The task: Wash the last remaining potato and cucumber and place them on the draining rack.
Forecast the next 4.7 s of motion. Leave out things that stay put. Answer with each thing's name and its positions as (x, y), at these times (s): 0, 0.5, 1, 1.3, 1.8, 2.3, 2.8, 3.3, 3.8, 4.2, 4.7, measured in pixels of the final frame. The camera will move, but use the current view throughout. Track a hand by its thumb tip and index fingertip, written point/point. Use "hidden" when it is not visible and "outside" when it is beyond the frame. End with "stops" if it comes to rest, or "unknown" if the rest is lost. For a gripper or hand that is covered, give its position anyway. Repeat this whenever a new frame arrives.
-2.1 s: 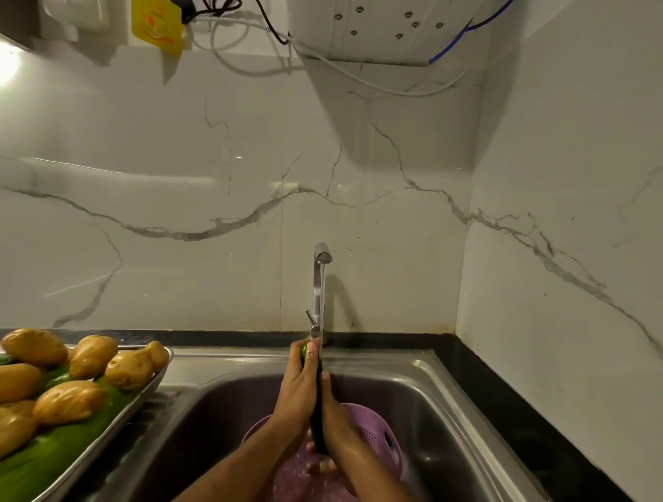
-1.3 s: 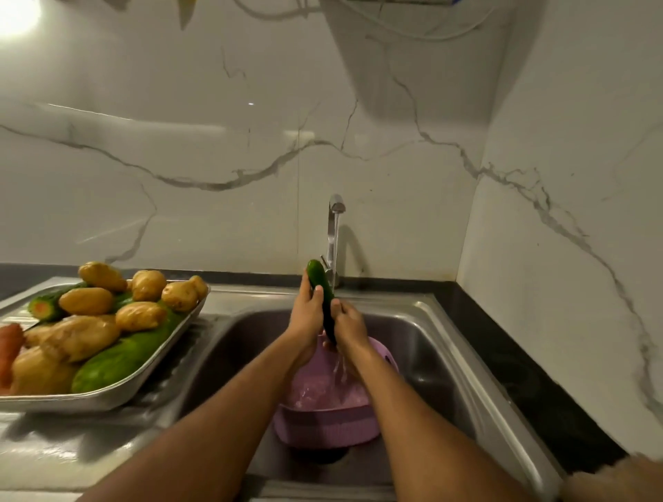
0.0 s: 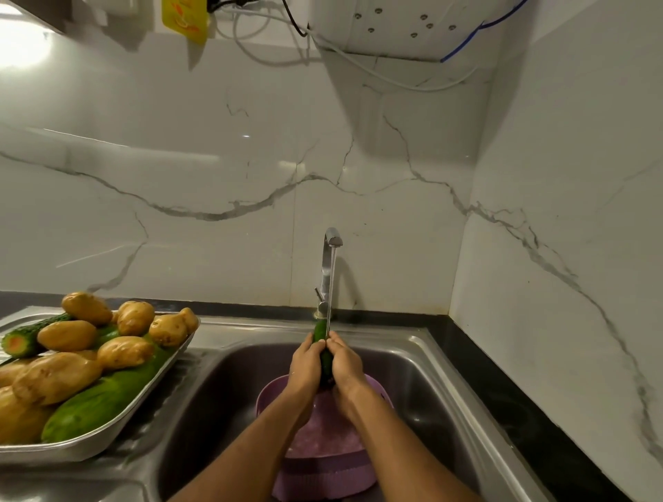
smooth dark green cucumber: (324, 354) (322, 353) (326, 350) (327, 358) (333, 357) (331, 375) (330, 375) (329, 393) (341, 389) (231, 304) (102, 319)
left hand: (320, 343)/(328, 330) (315, 344)/(318, 330) (319, 341)/(323, 326) (321, 349)/(327, 334) (321, 333)/(327, 337) (329, 335)/(336, 342) (319, 343)/(323, 335) (299, 353)/(307, 360) (332, 405)/(327, 395) (237, 312)/(223, 304) (119, 311)/(91, 310)
right hand: (326, 344)/(322, 334) (326, 345)/(325, 333) (329, 337)/(319, 332) (324, 338)/(314, 343) (327, 332)/(320, 338) (340, 341)/(332, 361) (334, 351)/(319, 370) (349, 370)/(355, 395) (350, 349)/(354, 376) (365, 332)/(358, 352) (348, 347)/(347, 369)

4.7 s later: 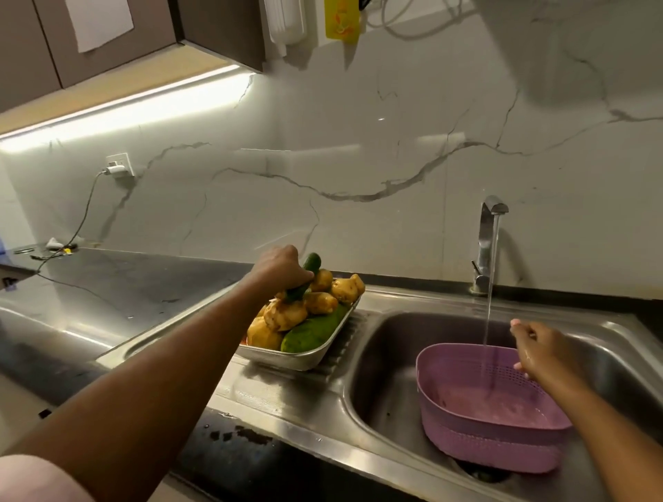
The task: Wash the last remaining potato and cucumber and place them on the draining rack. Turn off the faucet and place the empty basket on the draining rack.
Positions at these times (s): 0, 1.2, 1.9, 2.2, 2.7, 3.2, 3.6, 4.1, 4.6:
purple plastic basket: (493, 408) (491, 398) (490, 389) (490, 390) (490, 384) (484, 364) (492, 360) (491, 343) (478, 347)
left hand: (312, 273)/(296, 272) (434, 398)/(432, 394) (447, 380)/(438, 360) (453, 414)/(436, 342) (450, 383)/(431, 340) (437, 313)/(424, 321) (441, 308)/(444, 323) (432, 300)/(430, 304) (423, 303)/(424, 311)
right hand: (515, 321)/(515, 344) (517, 295)/(515, 301) (481, 280)/(492, 297) (572, 367)/(584, 376) (573, 382)/(563, 377) (549, 331)/(548, 342) (553, 333)/(562, 359) (581, 333)/(574, 349) (506, 338)/(522, 328)

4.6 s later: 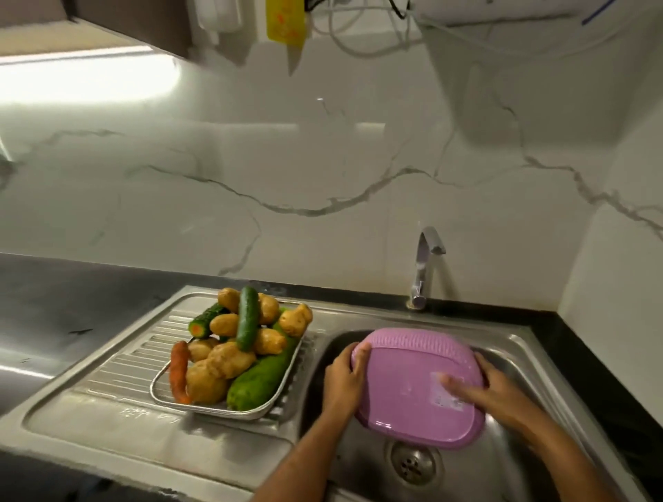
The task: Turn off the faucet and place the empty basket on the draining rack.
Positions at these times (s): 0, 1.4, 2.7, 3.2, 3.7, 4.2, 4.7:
purple plastic basket: (418, 386) (287, 266) stops
left hand: (371, 343)/(369, 341) (243, 252)/(244, 240) (378, 446)/(395, 447) (310, 454)/(321, 444) (257, 448)/(265, 444) outside (580, 468)/(581, 436)
right hand: (442, 376)/(452, 359) (305, 249)/(319, 250) outside outside (245, 501)/(281, 469) outside outside

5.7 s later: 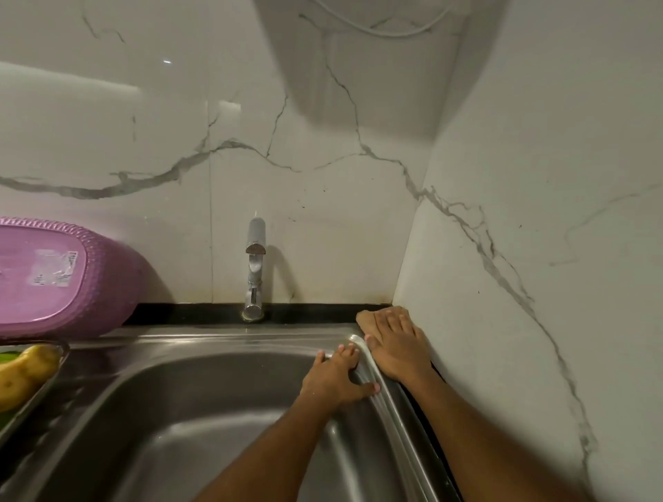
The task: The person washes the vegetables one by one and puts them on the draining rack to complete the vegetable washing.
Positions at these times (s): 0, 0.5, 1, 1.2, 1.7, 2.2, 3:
beige wiping cloth: (383, 323) (381, 320) (300, 311) (292, 313) (236, 335) (175, 321) (394, 349)
left hand: (379, 384)/(356, 340) (368, 385)/(352, 338) (221, 384)/(224, 328) (204, 387)/(199, 333) (155, 384)/(136, 339) (147, 385)/(133, 338) (420, 460)/(389, 401)
right hand: (369, 330)/(379, 305) (360, 325)/(373, 305) (288, 326)/(279, 309) (292, 325)/(291, 303) (218, 350)/(225, 312) (179, 331)/(171, 302) (411, 370)/(394, 333)

